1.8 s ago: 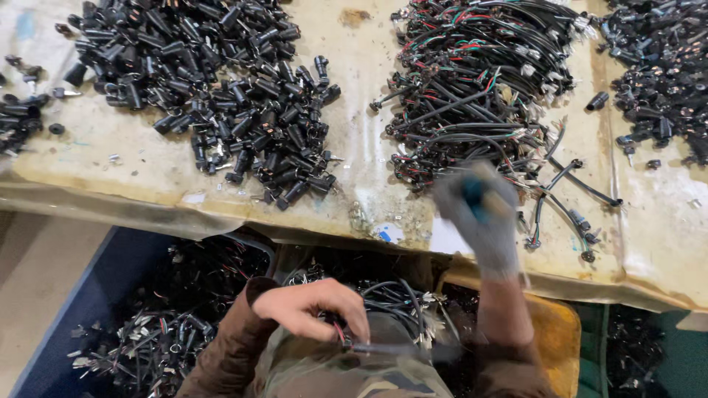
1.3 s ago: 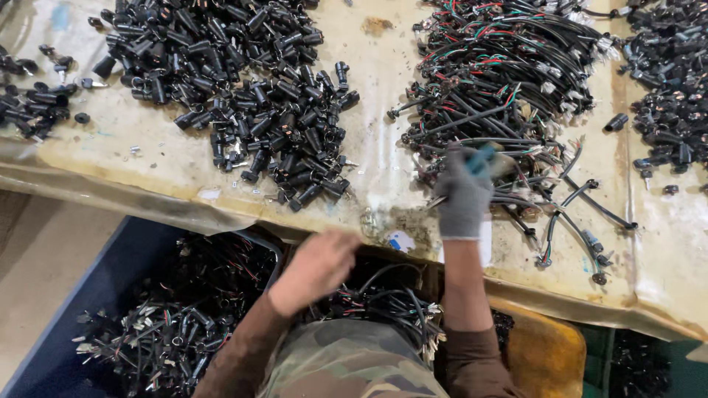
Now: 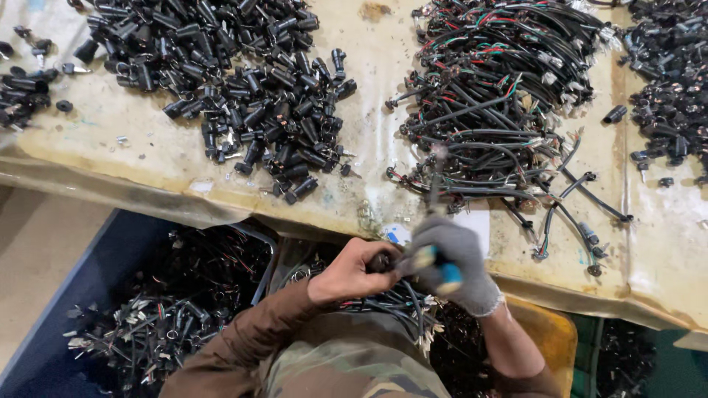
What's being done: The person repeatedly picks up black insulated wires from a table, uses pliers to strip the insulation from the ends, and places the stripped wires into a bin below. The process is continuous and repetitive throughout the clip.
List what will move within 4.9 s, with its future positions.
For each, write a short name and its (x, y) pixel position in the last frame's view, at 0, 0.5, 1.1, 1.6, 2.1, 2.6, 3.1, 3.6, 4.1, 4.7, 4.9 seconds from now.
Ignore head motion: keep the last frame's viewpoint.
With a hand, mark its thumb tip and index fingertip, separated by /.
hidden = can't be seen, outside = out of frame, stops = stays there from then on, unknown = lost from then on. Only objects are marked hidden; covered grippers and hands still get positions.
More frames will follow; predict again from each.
pliers with blue and yellow handles: (436, 269) (433, 272) (476, 273) (383, 183) (385, 212) (419, 190) (447, 261) (423, 279) (429, 267) (495, 288) (509, 301)
black cylindrical lock barrel: (379, 263) (375, 272) (392, 282) hidden hidden hidden hidden hidden hidden hidden hidden
black insulated wire: (435, 193) (392, 203) (406, 211) (397, 325) hidden hidden hidden hidden hidden hidden hidden
black cylindrical lock barrel: hidden hidden hidden (299, 188) (326, 197) (362, 236) (370, 248) (377, 263) (384, 277) (399, 315) (401, 316)
black insulated wire: hidden hidden hidden hidden hidden hidden (429, 210) (414, 218) (413, 221) (421, 250) (424, 245)
left hand: (396, 277)/(398, 264) (390, 282)/(387, 265) (408, 293)/(404, 270) (355, 323)/(378, 303) (336, 204)/(323, 187) (374, 264)/(373, 237) (381, 261)/(386, 252) (396, 331)/(388, 309) (394, 301)/(381, 283) (409, 333)/(409, 304) (413, 329)/(410, 304)
right hand: (407, 261)/(413, 248) (384, 275)/(408, 262) (482, 272)/(450, 279) (379, 187)/(379, 169) (387, 222)/(390, 199) (404, 188)/(414, 180) (403, 260)/(416, 244) (402, 302)/(399, 281) (391, 277)/(396, 266) (540, 304)/(475, 302) (505, 315)/(474, 325)

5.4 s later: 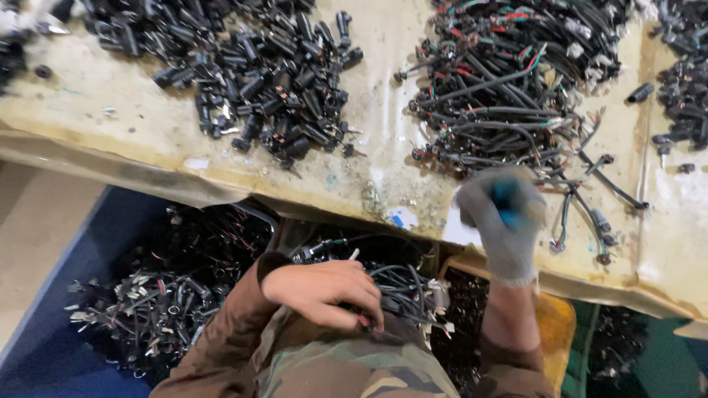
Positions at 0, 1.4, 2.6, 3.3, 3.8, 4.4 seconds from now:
pliers with blue and yellow handles: (509, 197) (400, 188) (511, 268) (538, 206) (624, 223) (428, 194)
black cylindrical lock barrel: hidden (343, 149) (401, 279) (353, 287) hidden hidden
black insulated wire: hidden hidden (421, 210) (418, 301) hidden hidden
black cylindrical lock barrel: hidden hidden hidden hidden (294, 139) (326, 138)
left hand: (356, 318)/(369, 311) (365, 155)/(348, 138) (412, 288)/(400, 269) (360, 306)/(377, 290) (307, 157)/(302, 130) (344, 148)/(328, 124)
right hand: (470, 190)/(479, 193) (396, 197)/(404, 181) (527, 287)/(488, 270) (499, 191)/(502, 198) (579, 190)/(562, 186) (433, 210)/(436, 182)

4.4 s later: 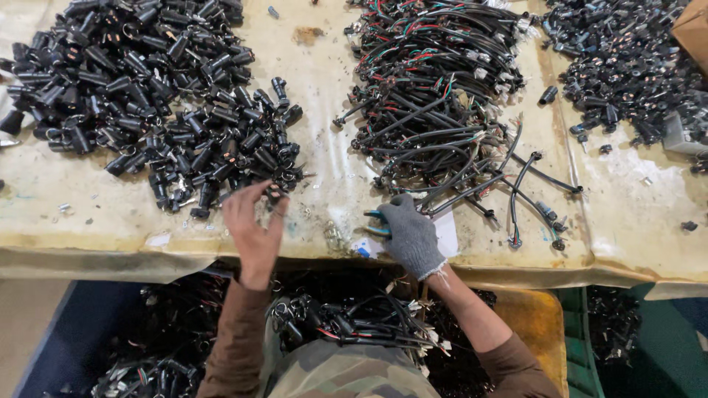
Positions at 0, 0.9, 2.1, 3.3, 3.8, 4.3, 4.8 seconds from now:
pliers with blue and yellow handles: (377, 223) (414, 269) (381, 286) (461, 269) (409, 175) (364, 223) (431, 241)
black cylindrical lock barrel: (271, 193) (350, 279) (353, 296) (356, 285) hidden hidden hidden
black insulated wire: hidden (389, 221) (354, 234) (367, 234) (367, 319) hidden hidden
curved black insulated wire: hidden (336, 192) (327, 221) stops
left hand: (289, 198)/(271, 181) (369, 289)/(367, 269) (359, 311)/(341, 290) (364, 290)/(358, 279) (317, 320)/(335, 296) (301, 110)/(286, 74) (325, 192)/(334, 176)
right hand: (385, 237)/(381, 212) (376, 266)/(378, 258) (364, 291)/(364, 276) (444, 266)/(432, 278) (393, 181)/(405, 169) (358, 228)/(358, 214) (410, 216)/(414, 214)

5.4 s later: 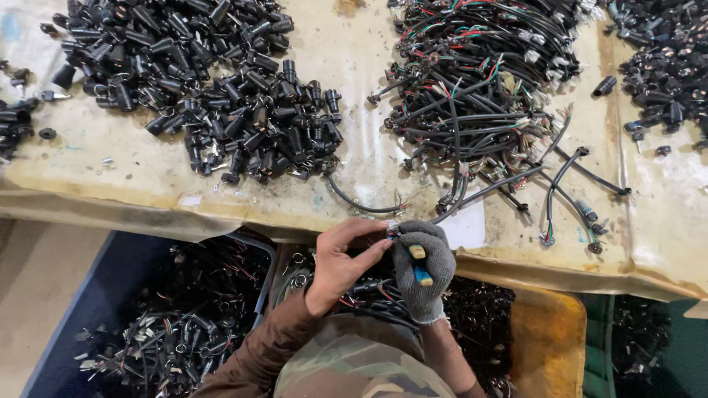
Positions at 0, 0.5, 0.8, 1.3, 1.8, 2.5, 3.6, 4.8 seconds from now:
pliers with blue and yellow handles: (419, 264) (437, 262) (435, 230) (417, 221) (451, 249) (410, 300) (459, 356) (343, 171)
black insulated wire with white connector: (459, 197) (470, 182) (476, 174) (485, 163) (478, 171) (381, 215) (424, 258) hidden
black cylindrical lock barrel: hidden hidden hidden (322, 154) (369, 237) (378, 302) (394, 332) hidden
left hand: (386, 245)/(383, 225) (397, 262)/(397, 244) (339, 156)/(332, 143) (341, 164)/(323, 139) (368, 251)/(377, 240) (394, 320)/(391, 296) (414, 355)/(424, 324) (327, 121)/(329, 113)
right hand: (396, 241)/(406, 237) (412, 249)/(417, 240) (427, 227)/(431, 214) (415, 225)/(417, 207) (425, 231)/(433, 228) (397, 311)/(391, 290) (416, 322)/(422, 311) (339, 186)/(356, 177)

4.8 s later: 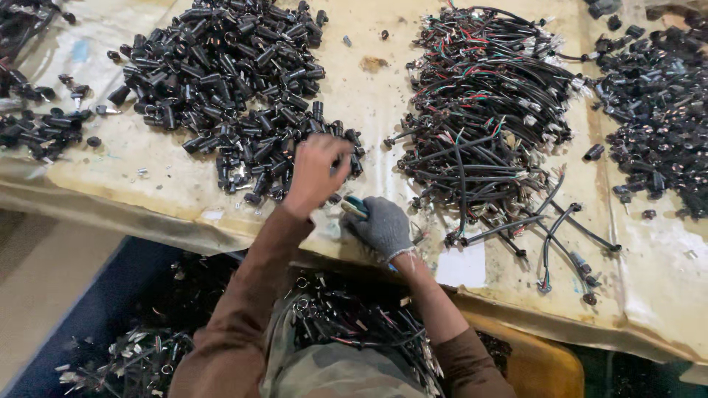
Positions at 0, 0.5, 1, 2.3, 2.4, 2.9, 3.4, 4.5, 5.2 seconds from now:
pliers with blue and yellow handles: (354, 207) (577, 224) (583, 290) (410, 301) (413, 275) (492, 315) (537, 305) (552, 246) (461, 263)
curved black insulated wire: hidden (533, 203) (556, 235) (387, 238) (380, 241) (419, 275) (432, 302) (408, 331) (408, 331)
black insulated wire with red and green ends: (461, 186) (461, 186) (461, 186) (461, 186) (461, 186) (461, 186) (461, 186) (476, 194) (429, 207)
black cylindrical lock barrel: hidden hidden (372, 185) (381, 313) (377, 290) (404, 349) (386, 340) hidden hidden
black cylindrical lock barrel: hidden hidden hidden hidden hidden hidden hidden (359, 187) (380, 276)
black insulated wire: hidden hidden hidden (504, 223) (504, 223) (504, 223) (504, 223) hidden (489, 232)
left hand: (345, 162)/(348, 155) (365, 197)/(370, 170) (378, 195)/(375, 175) (390, 323)/(388, 304) (387, 311)/(383, 292) (417, 365)/(417, 342) (387, 353)/(400, 337) (366, 198)/(357, 175) (395, 287)/(382, 261)
right hand: (349, 220)/(365, 214) (593, 201)/(578, 194) (629, 290)/(616, 286) (398, 314)/(393, 290) (381, 288)/(387, 272) (506, 324)/(470, 331) (508, 285)/(500, 297) (514, 236)/(521, 234) (450, 263)/(456, 251)

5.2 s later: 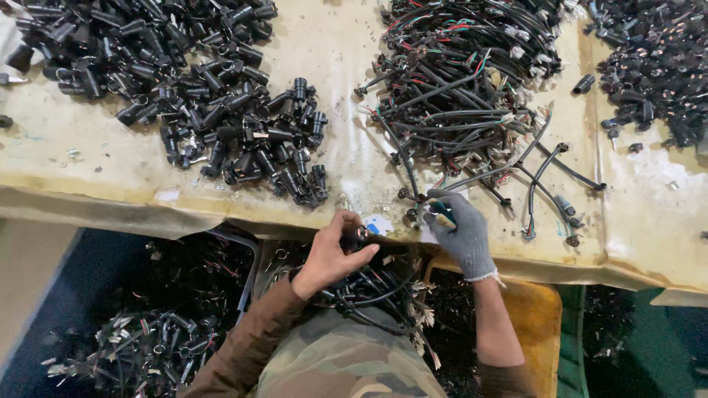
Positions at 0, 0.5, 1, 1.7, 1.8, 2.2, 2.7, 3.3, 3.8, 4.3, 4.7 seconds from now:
pliers with blue and yellow handles: (441, 214) (434, 211) (463, 194) (367, 200) (365, 201) (411, 208) (395, 243) (416, 283) (427, 295) (620, 373) (507, 263)
black cylindrical lock barrel: (356, 238) (382, 212) (353, 241) (344, 255) (352, 255) (353, 246) (359, 256) (367, 281) (367, 282) (338, 278) (362, 284)
black insulated wire: (470, 179) (478, 181) (465, 190) (448, 203) (447, 204) (438, 209) (424, 217) (405, 228) (402, 236) (514, 370) hidden
left hand: (373, 248)/(357, 221) (404, 222)/(394, 209) (358, 250)/(355, 251) (354, 257)/(359, 254) (362, 262)/(361, 248) (369, 257)/(372, 238) (371, 271)/(355, 254) (379, 295)/(373, 272) (378, 292)/(368, 273) (360, 286)/(348, 279) (376, 299)/(364, 286)
right hand: (429, 215)/(436, 203) (422, 208)/(433, 195) (441, 178)/(443, 174) (371, 213)/(368, 190) (364, 210)/(368, 192) (385, 199)/(389, 190) (370, 249)/(370, 240) (388, 281)/(389, 264) (394, 288)/(396, 269) (559, 307)/(572, 297) (495, 257)/(500, 241)

